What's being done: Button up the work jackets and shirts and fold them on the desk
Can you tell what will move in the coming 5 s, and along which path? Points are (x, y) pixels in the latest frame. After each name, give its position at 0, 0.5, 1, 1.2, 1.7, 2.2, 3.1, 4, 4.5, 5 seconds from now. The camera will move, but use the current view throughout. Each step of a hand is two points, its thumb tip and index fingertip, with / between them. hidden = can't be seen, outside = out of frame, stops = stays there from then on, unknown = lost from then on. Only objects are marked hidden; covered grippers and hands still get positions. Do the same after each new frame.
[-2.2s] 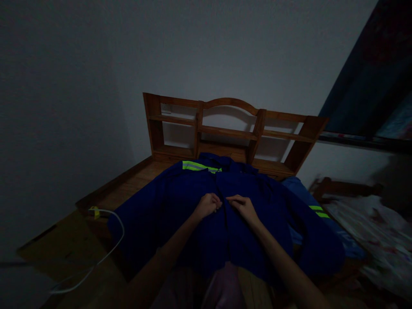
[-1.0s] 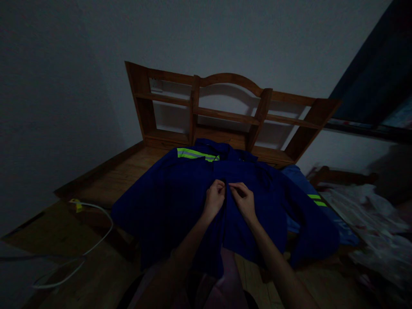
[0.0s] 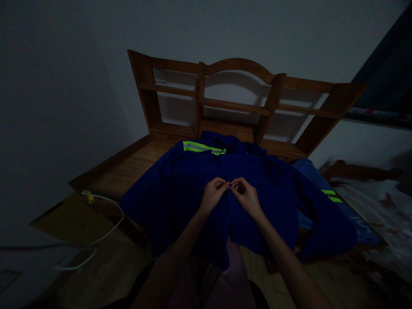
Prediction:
left hand: (229, 184)/(227, 184) (227, 183)/(225, 184) (227, 184)/(225, 182) (226, 186)/(226, 183) (227, 183)/(225, 182) (227, 184)/(224, 180) (228, 185)/(223, 180) (227, 185)/(225, 178) (228, 235)/(225, 224) (216, 224)/(218, 218)
right hand: (232, 187)/(232, 185) (232, 187)/(232, 182) (232, 187)/(231, 183) (233, 185)/(231, 184) (232, 185)/(232, 185) (233, 186)/(233, 183) (233, 189)/(229, 184) (243, 199)/(242, 183) (246, 237)/(235, 220) (246, 239)/(238, 227)

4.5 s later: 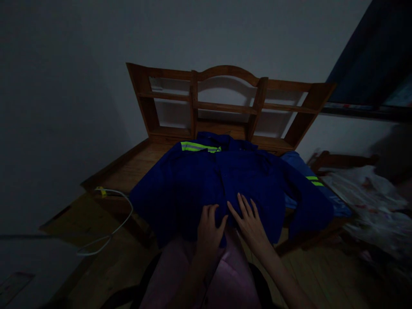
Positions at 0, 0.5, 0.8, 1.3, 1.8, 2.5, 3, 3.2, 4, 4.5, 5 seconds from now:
left hand: (224, 216)/(222, 208) (213, 208)/(216, 203) (211, 210)/(218, 198) (222, 208)/(225, 205) (228, 197)/(226, 197) (229, 199)/(232, 198) (227, 201)/(231, 201) (231, 203)/(229, 202) (227, 200)/(229, 204) (228, 202)/(232, 204) (228, 201)/(231, 201)
right hand: (240, 218)/(229, 203) (239, 217)/(232, 208) (237, 219)/(230, 211) (241, 219)/(230, 207) (240, 209)/(236, 200) (240, 204)/(235, 199) (236, 202)/(235, 202) (235, 206)/(232, 203) stops

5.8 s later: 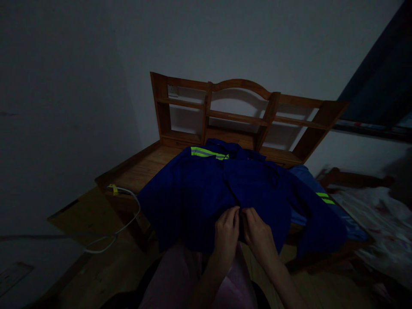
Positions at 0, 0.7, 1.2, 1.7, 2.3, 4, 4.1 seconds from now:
right hand: (246, 221)/(241, 217) (247, 217)/(241, 215) (247, 213)/(245, 215) (247, 214)/(245, 216) (246, 214)/(245, 214) (270, 250)/(272, 249) (268, 249)/(270, 248)

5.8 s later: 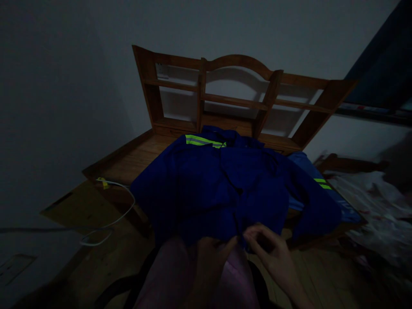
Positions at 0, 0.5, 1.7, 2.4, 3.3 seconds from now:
left hand: (236, 238)/(232, 253) (243, 248)/(245, 265) (235, 224)/(236, 231) (239, 230)/(239, 231) (239, 239)/(242, 246)
right hand: (249, 236)/(247, 239) (245, 226)/(246, 229) (246, 227)/(243, 229) (248, 227)/(250, 235) (251, 228)/(253, 240)

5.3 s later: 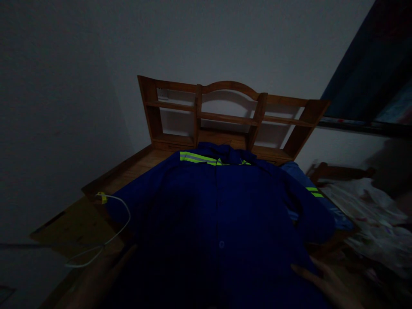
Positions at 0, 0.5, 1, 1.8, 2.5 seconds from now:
dark blue work jacket with reflective stripes: (218, 215) (215, 214) (212, 212) (214, 190) (216, 195)

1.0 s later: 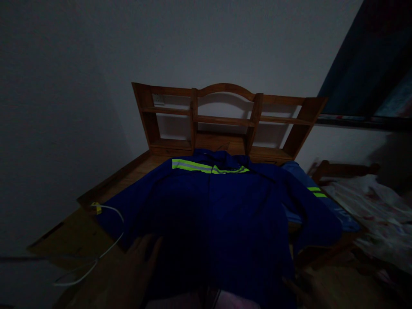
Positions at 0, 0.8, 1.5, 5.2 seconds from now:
dark blue work jacket with reflective stripes: (211, 219) (214, 195) (215, 201) (197, 206)
left hand: (167, 240)/(172, 231) (215, 157)/(214, 157) (234, 171)/(237, 165) (170, 170)/(173, 171)
right hand: (289, 272)/(286, 270) (241, 193)/(240, 200) (246, 192)/(243, 196) (206, 193)/(202, 194)

